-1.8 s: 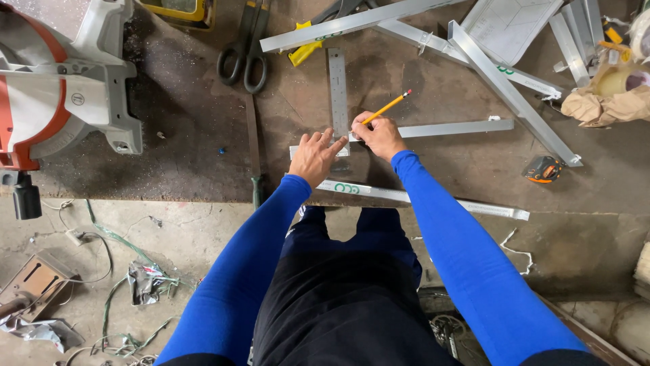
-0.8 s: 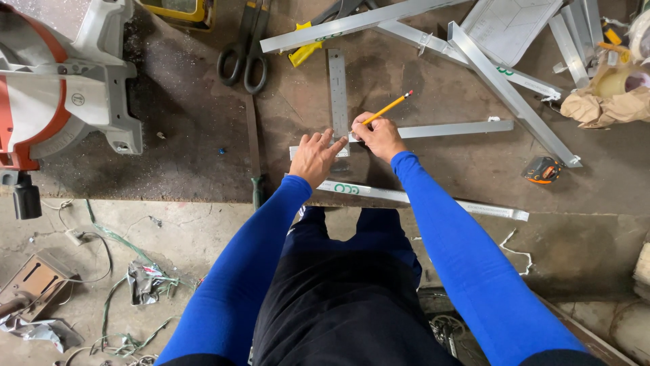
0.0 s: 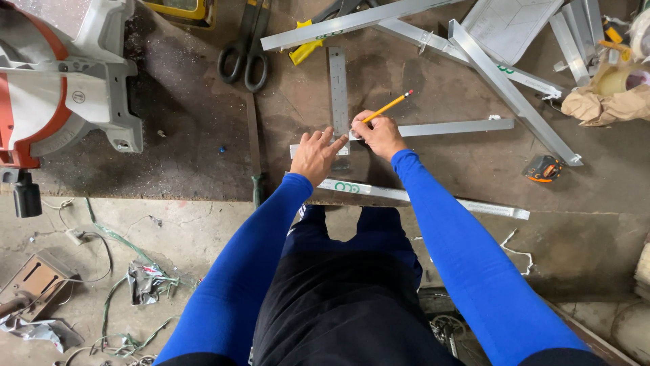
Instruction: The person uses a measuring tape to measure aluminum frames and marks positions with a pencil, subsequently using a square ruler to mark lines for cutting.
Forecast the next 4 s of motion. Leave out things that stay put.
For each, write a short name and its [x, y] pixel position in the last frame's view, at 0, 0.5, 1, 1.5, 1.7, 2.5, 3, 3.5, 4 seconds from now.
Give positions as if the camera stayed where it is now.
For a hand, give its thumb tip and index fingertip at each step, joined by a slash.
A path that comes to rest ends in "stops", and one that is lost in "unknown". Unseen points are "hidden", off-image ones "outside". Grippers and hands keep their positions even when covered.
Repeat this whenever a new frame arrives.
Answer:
yellow pencil: [386, 107] [388, 107] [387, 107] [387, 109] [388, 107] [388, 111] [376, 118] [411, 151] [405, 157]
steel square ruler: [339, 106] [340, 106] [339, 106] [339, 107] [340, 105] [339, 106] [340, 104] [339, 104] [359, 105]
left hand: [334, 156]/[346, 135] [334, 157]/[345, 135] [333, 156]/[346, 135] [333, 157]/[346, 135] [333, 157]/[346, 135] [332, 156]/[346, 135] [333, 155]/[346, 134] [331, 156]/[342, 133] [349, 155]/[360, 135]
right hand: [356, 123]/[355, 126] [356, 122]/[355, 125] [357, 122]/[354, 126] [357, 122]/[355, 126] [356, 122]/[354, 125] [356, 122]/[355, 124] [358, 135]/[357, 138] [404, 139]/[406, 125] [405, 140]/[405, 129]

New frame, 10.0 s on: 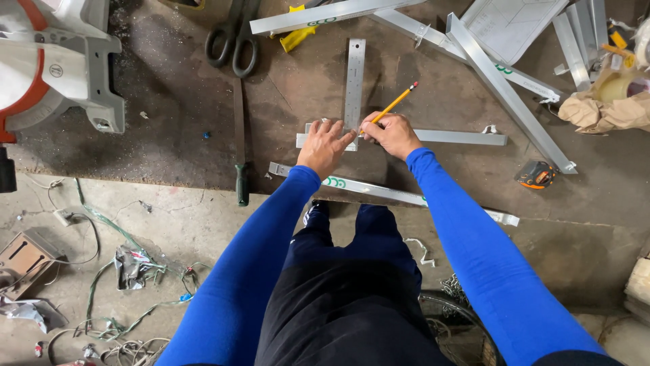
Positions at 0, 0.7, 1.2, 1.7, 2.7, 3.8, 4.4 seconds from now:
yellow pencil: [390, 107] [400, 117] [388, 138] [414, 154] [407, 97] [393, 84] [390, 82]
left hand: [335, 149]/[354, 130] [335, 150]/[352, 129] [334, 150]/[351, 128] [338, 150]/[352, 129] [348, 146]/[363, 129] stops
right hand: [366, 122]/[364, 128] [371, 119]/[369, 122] [363, 133]/[364, 129] [402, 141]/[405, 127] [380, 108]/[381, 113] [372, 102]/[374, 111] [371, 102]/[373, 110]

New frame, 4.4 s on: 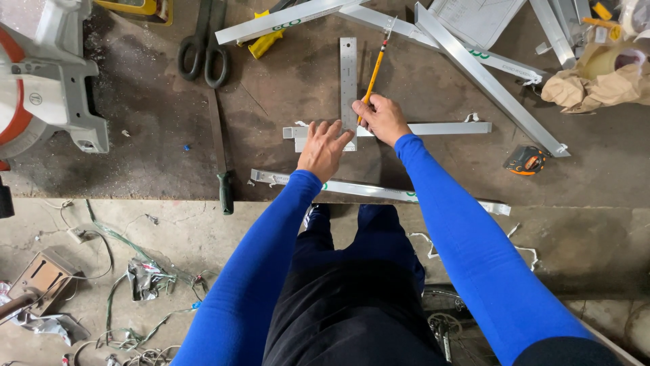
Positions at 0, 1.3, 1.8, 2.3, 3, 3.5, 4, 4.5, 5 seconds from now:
yellow pencil: [373, 81] [374, 80] [378, 81] [375, 82] [374, 84] [377, 86] [376, 85] [310, 98] outside
right hand: [355, 103]/[360, 111] [355, 104]/[360, 113] [360, 102]/[363, 112] [356, 106]/[360, 113] [356, 106]/[360, 113] [358, 105]/[361, 113] [358, 106]/[362, 112] [310, 127]/[312, 132] outside/[18, 299]

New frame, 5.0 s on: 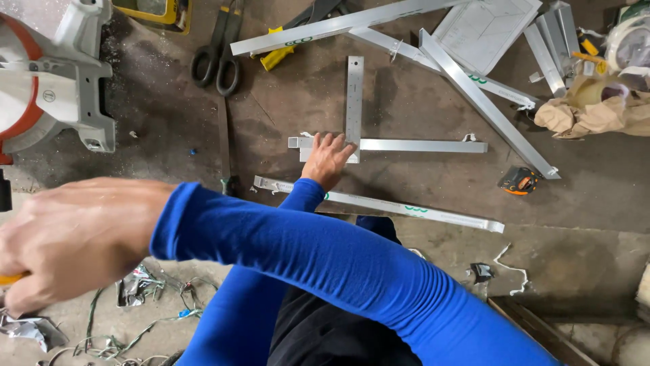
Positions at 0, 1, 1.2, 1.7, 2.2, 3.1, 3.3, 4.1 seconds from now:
yellow pencil: [8, 279] [391, 107] stops
right hand: [10, 304]/[31, 288] [368, 125]/[367, 130] stops

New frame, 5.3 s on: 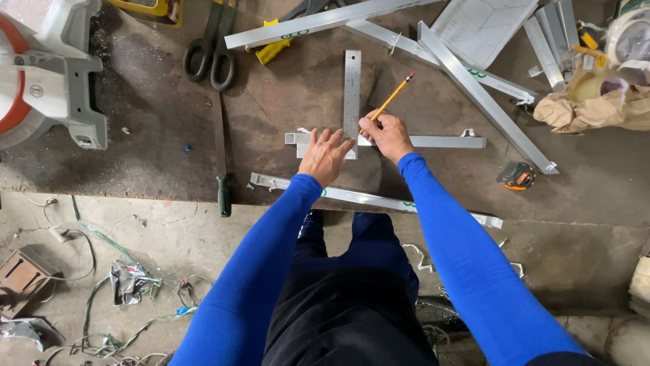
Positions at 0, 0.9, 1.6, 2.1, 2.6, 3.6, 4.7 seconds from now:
yellow pencil: hidden [372, 112] [438, 151] [475, 192] [448, 195] [426, 198] [401, 179]
steel square ruler: [351, 109] [352, 109] [353, 166] stops
left hand: [342, 160]/[352, 140] [338, 156]/[352, 138] [311, 183]/[317, 155] outside outside outside [135, 224]/[123, 209]

